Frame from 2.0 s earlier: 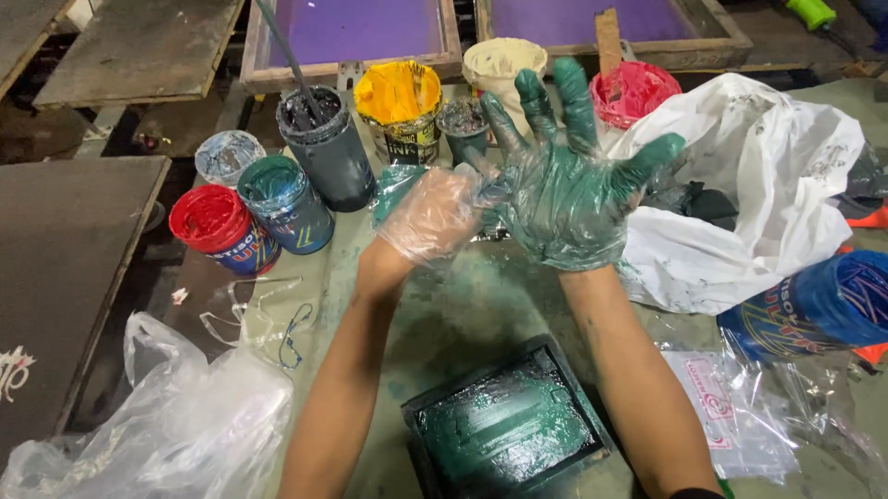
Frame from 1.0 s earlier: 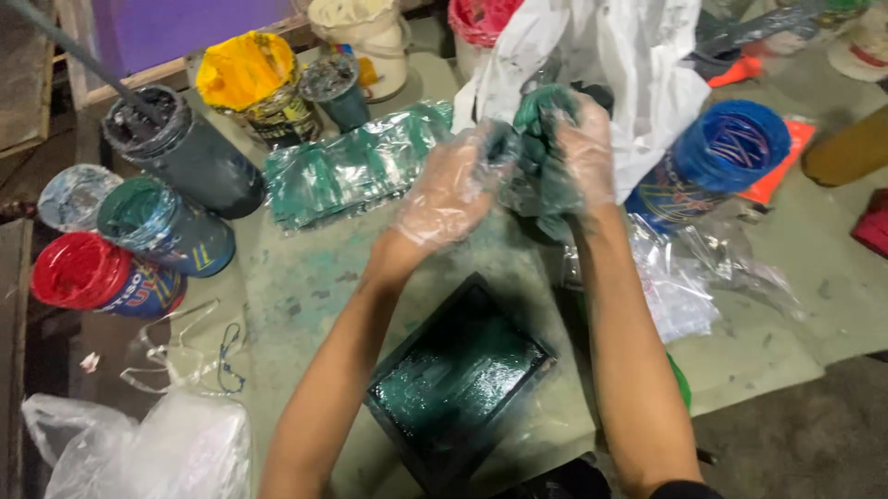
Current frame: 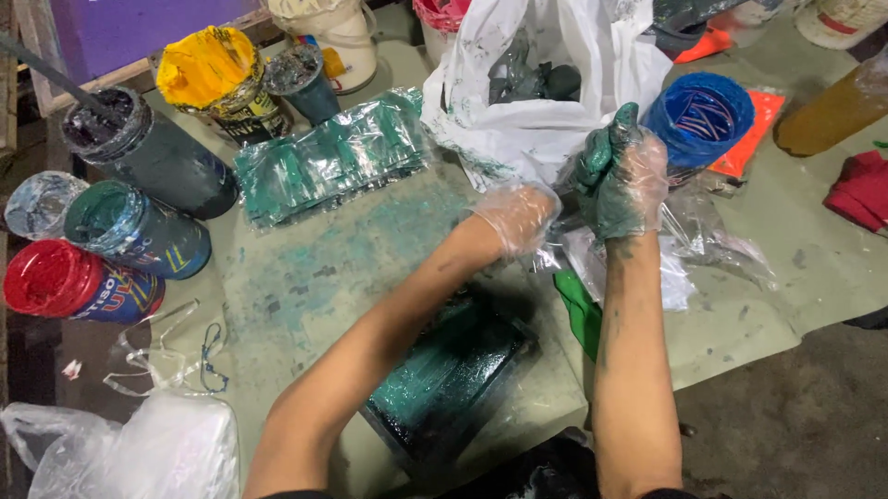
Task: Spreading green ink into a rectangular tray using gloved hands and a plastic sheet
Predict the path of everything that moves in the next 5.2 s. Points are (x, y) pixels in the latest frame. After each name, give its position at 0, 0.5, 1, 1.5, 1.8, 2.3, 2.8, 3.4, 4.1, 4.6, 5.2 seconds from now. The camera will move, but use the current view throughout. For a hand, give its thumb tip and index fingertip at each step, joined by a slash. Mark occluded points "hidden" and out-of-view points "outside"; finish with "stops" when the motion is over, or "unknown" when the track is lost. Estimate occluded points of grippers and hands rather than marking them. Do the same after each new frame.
clear plastic sheet: (576, 236) (457, 209) (295, 152) (283, 154) (291, 146) (274, 160) (250, 167) (205, 118) (178, 157) (238, 205) (331, 278)
left hand: (546, 225)/(540, 224) (435, 182)/(433, 147) (269, 158)/(265, 136) (210, 113)/(233, 112) (312, 164)/(206, 50) (236, 155)/(241, 122) (235, 142)/(209, 51) (171, 93)/(106, 60) (116, 100)/(16, 82) (173, 169)/(134, 115) (254, 267)/(257, 246)
right hand: (619, 121)/(600, 120) (524, 105)/(519, 80) (377, 104)/(363, 91) (392, 85)/(383, 83) (374, 100)/(374, 98) (366, 96)/(361, 77) (361, 113)/(348, 103) (369, 130)/(356, 74) (359, 131)/(350, 116) (379, 158)/(370, 152) (417, 214)/(437, 208)

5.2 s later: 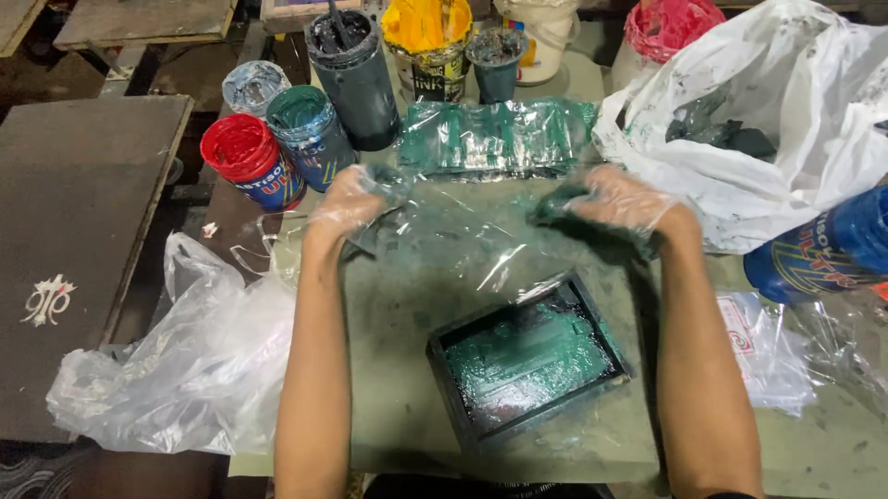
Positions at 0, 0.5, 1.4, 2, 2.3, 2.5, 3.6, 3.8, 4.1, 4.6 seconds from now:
clear plastic sheet: (475, 238) (471, 231) (486, 236) (495, 237) (487, 237) (478, 239) (470, 246) (476, 245) (489, 243) (496, 239)
left hand: (390, 205)/(397, 189) (387, 192)/(383, 173) (393, 227)/(390, 220) (381, 241)/(382, 234) (381, 242)/(375, 232) (371, 238)/(375, 237) (366, 248)/(370, 253) (361, 244)/(365, 248) (386, 223)/(380, 224) (389, 218)/(391, 215)
right hand: (560, 214)/(578, 217) (565, 237)/(565, 229) (583, 229)/(581, 205) (602, 229)/(610, 195) (617, 224)/(614, 196) (558, 259)/(544, 222) (540, 293)/(536, 277) (541, 290)/(539, 283) (606, 208)/(604, 190) (597, 226)/(599, 200)

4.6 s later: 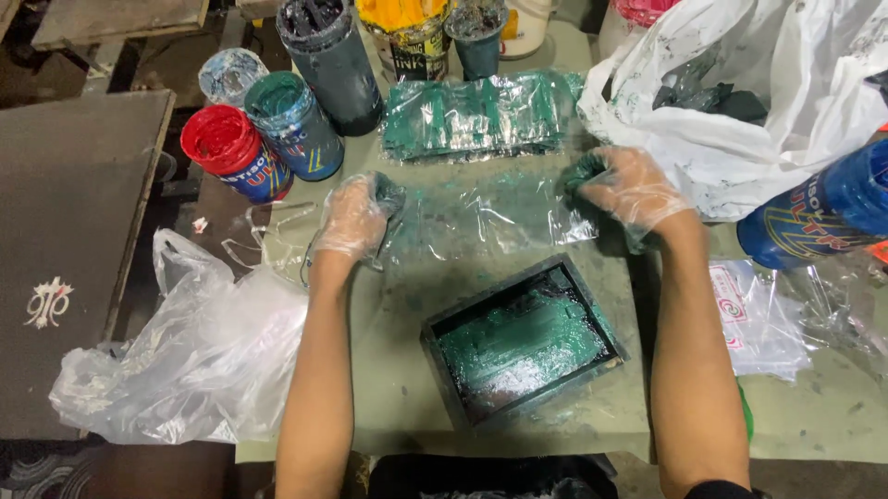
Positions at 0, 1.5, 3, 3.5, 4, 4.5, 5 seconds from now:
black rectangular tray with green ink: (523, 342) (523, 342) (504, 197) (491, 162) (512, 173) (522, 173) (522, 176)
clear plastic sheet: (483, 218) (490, 223) (449, 239) stops
left hand: (376, 202)/(377, 200) (374, 222)/(382, 199) (372, 154)/(384, 147) (453, 184)/(435, 203) (470, 201)/(440, 164) (473, 207)/(437, 198) (476, 206)/(439, 194)
right hand: (585, 200)/(587, 173) (598, 216)/(601, 180) (554, 190)/(583, 191) (552, 152)/(570, 150) (559, 164)/(537, 147) (548, 176)/(548, 138) (556, 153)/(562, 120)

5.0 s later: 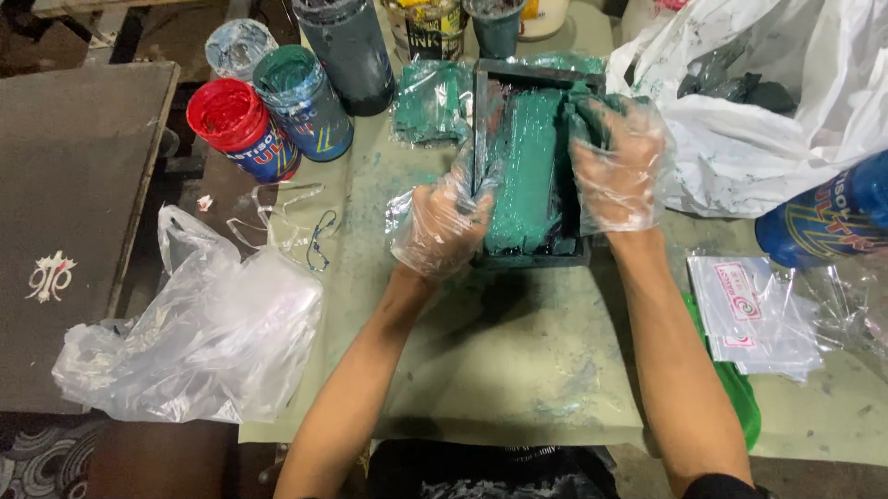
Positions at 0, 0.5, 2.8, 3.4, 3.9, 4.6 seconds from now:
black rectangular tray with green ink: (538, 164) (535, 163) (508, 113) (577, 182) (560, 192) (561, 208)
left hand: (488, 194)/(450, 179) (483, 193)/(454, 181) (403, 131)/(439, 92) (546, 191)/(517, 176) (516, 226)/(503, 223) (535, 215)/(497, 215)
right hand: (572, 140)/(581, 106) (538, 168)/(537, 139) (543, 93)/(542, 94) (613, 163)/(616, 149) (600, 182)/(601, 162) (596, 200)/(594, 181)

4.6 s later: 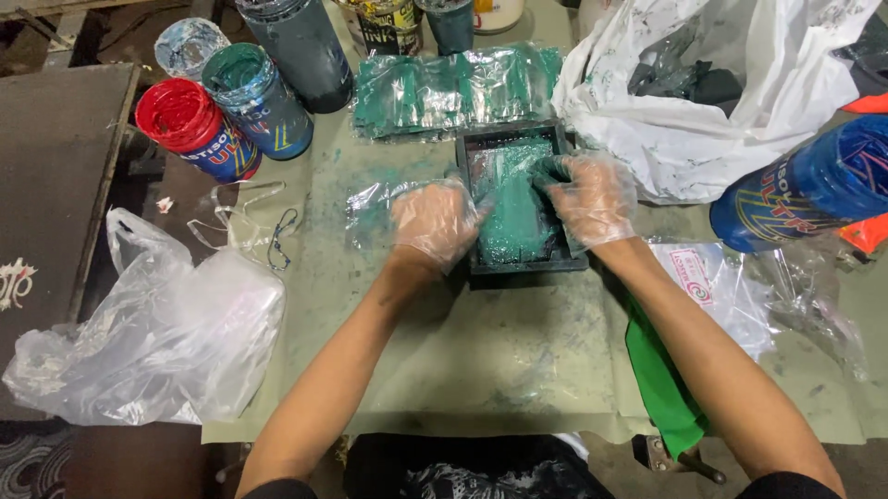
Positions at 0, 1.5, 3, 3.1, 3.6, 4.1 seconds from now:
left hand: (488, 209)/(453, 209) (485, 186)/(478, 130) (491, 172)/(483, 127) (492, 172)/(483, 125) (491, 173)/(482, 129) (445, 150)/(483, 126)
right hand: (553, 192)/(550, 174) (501, 157)/(492, 154) (543, 159)/(540, 150) (558, 173)/(562, 159) (508, 166)/(506, 159) (527, 204)/(523, 215)

